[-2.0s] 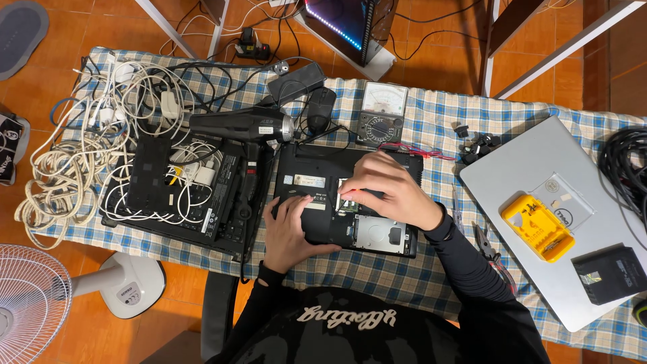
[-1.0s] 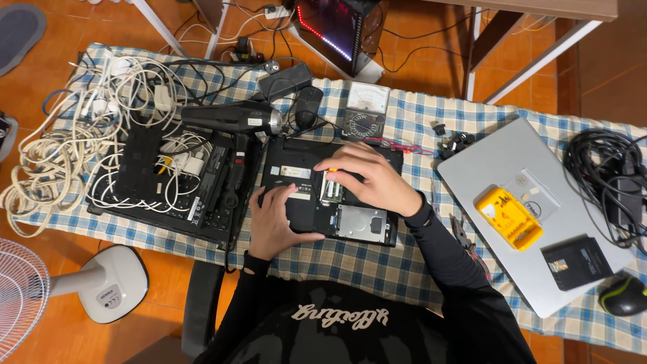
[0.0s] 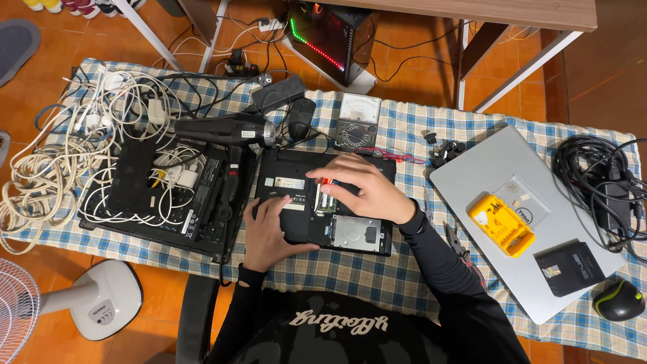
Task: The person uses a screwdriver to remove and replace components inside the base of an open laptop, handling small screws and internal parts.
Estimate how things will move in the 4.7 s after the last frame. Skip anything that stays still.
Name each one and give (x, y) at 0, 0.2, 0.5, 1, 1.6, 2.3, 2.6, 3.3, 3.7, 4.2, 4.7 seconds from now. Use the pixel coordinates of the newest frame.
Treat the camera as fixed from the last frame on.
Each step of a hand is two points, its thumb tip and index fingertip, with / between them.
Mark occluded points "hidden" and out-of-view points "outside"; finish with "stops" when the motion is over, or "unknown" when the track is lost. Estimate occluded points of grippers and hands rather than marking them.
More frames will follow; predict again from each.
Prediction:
right hand: (320, 190)/(307, 174) (323, 189)/(309, 171) (324, 191)/(309, 171) (321, 194)/(309, 179) (320, 200)/(309, 185) (322, 196)/(307, 180) (318, 202)/(307, 186) (318, 200)/(309, 189) (318, 198)/(307, 185) (318, 198)/(308, 184) (320, 193)/(305, 178)

